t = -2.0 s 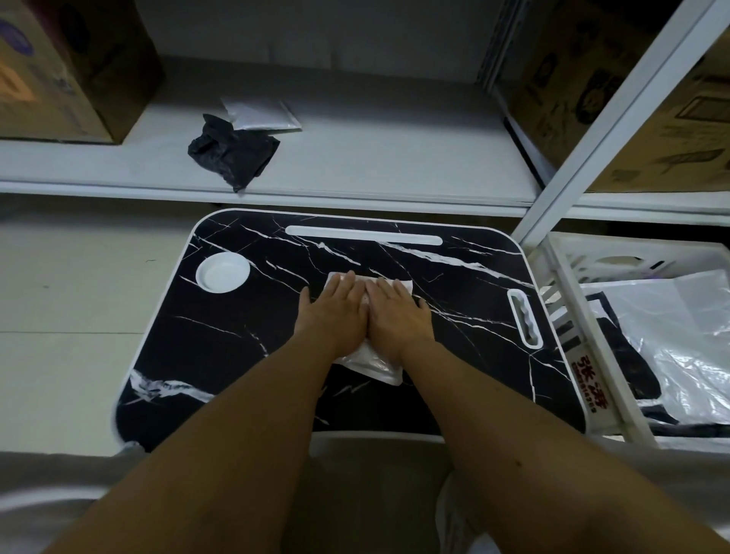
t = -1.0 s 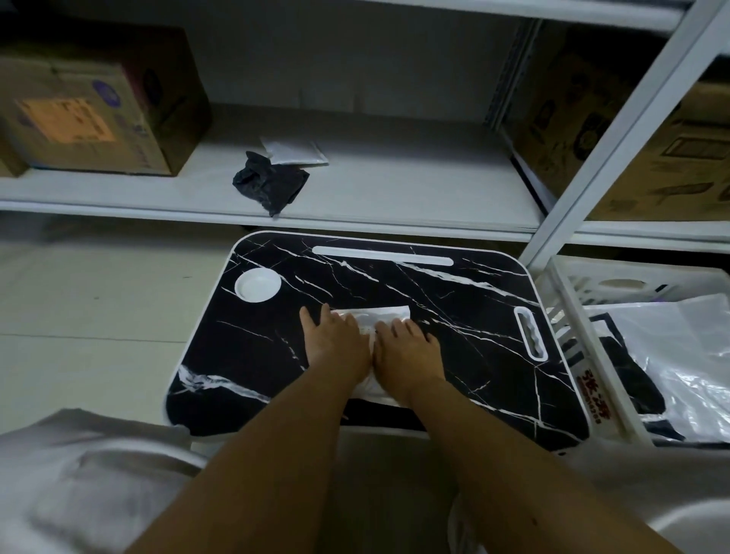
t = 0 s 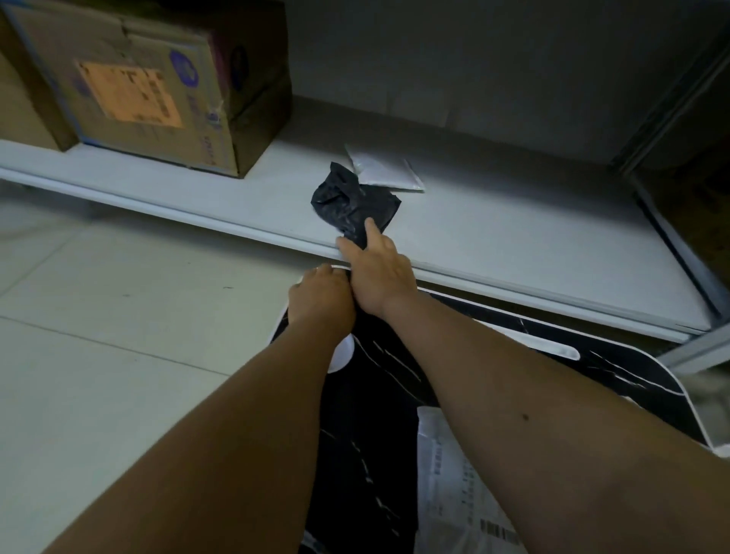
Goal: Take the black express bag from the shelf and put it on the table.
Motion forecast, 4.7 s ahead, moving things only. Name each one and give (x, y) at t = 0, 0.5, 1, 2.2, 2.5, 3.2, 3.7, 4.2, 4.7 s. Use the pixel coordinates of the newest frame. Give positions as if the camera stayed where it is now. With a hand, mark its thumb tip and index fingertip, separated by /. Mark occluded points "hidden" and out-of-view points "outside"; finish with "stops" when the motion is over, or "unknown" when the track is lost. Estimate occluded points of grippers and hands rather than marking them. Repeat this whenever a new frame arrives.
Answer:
black express bag: (355, 204) (361, 223) (466, 388) (525, 463) (514, 449) (497, 460) (492, 457) (496, 449) (496, 467)
left hand: (344, 290)/(344, 275) (321, 294)/(321, 276) (404, 445)/(401, 362) (488, 523)/(486, 465) (500, 497)/(484, 462) (438, 492)/(432, 476) (488, 503)/(477, 442) (514, 481)/(520, 421) (493, 446)/(449, 406)
right hand: (355, 262)/(343, 234) (383, 288)/(378, 248) (497, 470)/(485, 401) (501, 524)/(500, 468) (520, 500)/(513, 440) (517, 492)/(517, 442) (492, 502)/(507, 438) (512, 462)/(500, 420) (529, 446)/(547, 410)

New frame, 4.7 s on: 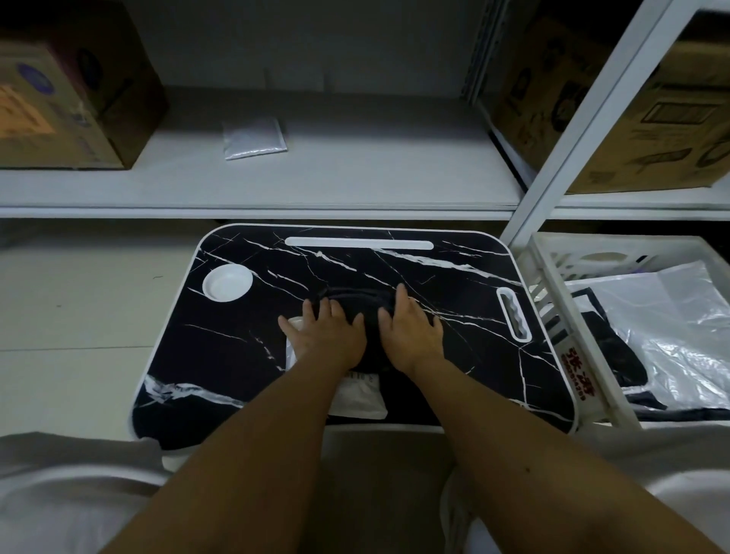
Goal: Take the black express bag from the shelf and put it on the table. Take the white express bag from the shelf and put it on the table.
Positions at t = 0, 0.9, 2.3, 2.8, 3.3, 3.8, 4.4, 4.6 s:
black express bag: (365, 328) (357, 327) (331, 337) (329, 337) (347, 345) stops
left hand: (356, 312)/(330, 300) (342, 318)/(323, 285) (279, 348)/(294, 347) (326, 374)/(299, 346) (318, 283)/(297, 272) (267, 204)/(262, 196) (247, 203)/(253, 199) (249, 210)/(253, 204)
right hand: (383, 307)/(400, 283) (380, 307)/(389, 288) (362, 342)/(374, 349) (329, 371)/(353, 331) (351, 291)/(372, 281) (289, 190)/(297, 189) (254, 160)/(253, 128) (256, 159)/(260, 136)

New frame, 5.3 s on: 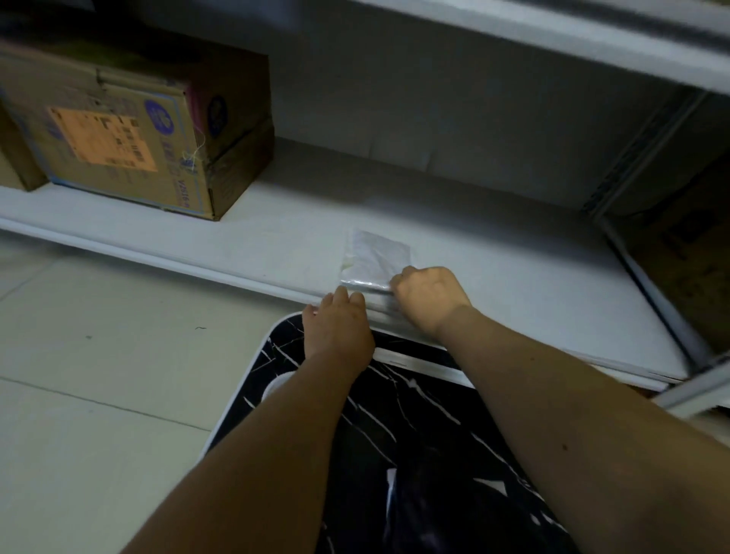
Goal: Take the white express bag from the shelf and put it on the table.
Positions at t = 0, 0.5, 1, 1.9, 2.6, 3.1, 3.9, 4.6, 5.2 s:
black express bag: (451, 508) (451, 508) (451, 508) (451, 508) (451, 508) (451, 508) hidden hidden outside
white padded express bag: (375, 262) (459, 410) outside outside outside outside outside outside outside
left hand: (355, 323)/(356, 299) (411, 483)/(410, 423) outside outside outside/(465, 491) (456, 534)/(436, 474) outside (416, 522)/(360, 522) outside/(385, 546)
right hand: (410, 288)/(401, 284) (548, 532)/(549, 517) outside outside (465, 551)/(457, 495) (467, 531)/(463, 483) outside outside outside

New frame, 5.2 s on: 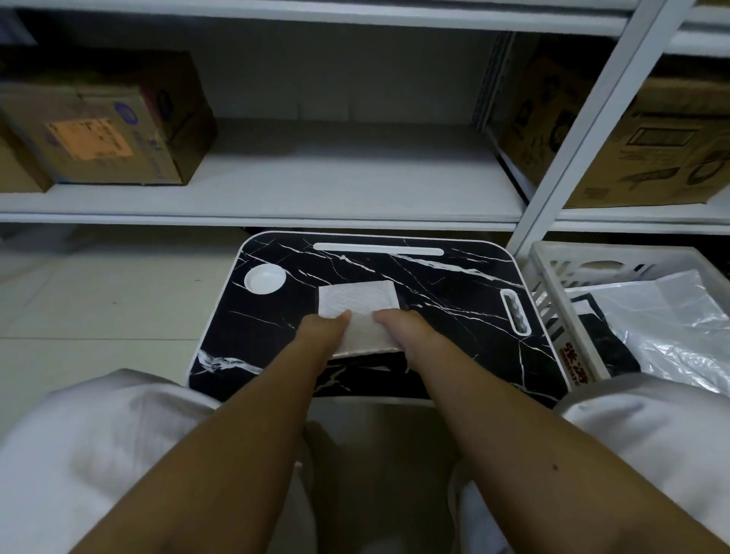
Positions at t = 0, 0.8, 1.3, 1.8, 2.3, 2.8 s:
black express bag: (365, 359) (662, 346) outside (726, 486) outside outside
white padded express bag: (360, 319) (655, 293) outside (717, 469) (717, 463) (717, 463)
left hand: (351, 307)/(326, 325) (612, 283)/(570, 286) unknown
right hand: (367, 317)/(377, 325) (654, 283)/(651, 295) outside outside (649, 454)/(679, 434) (612, 449)/(666, 447)

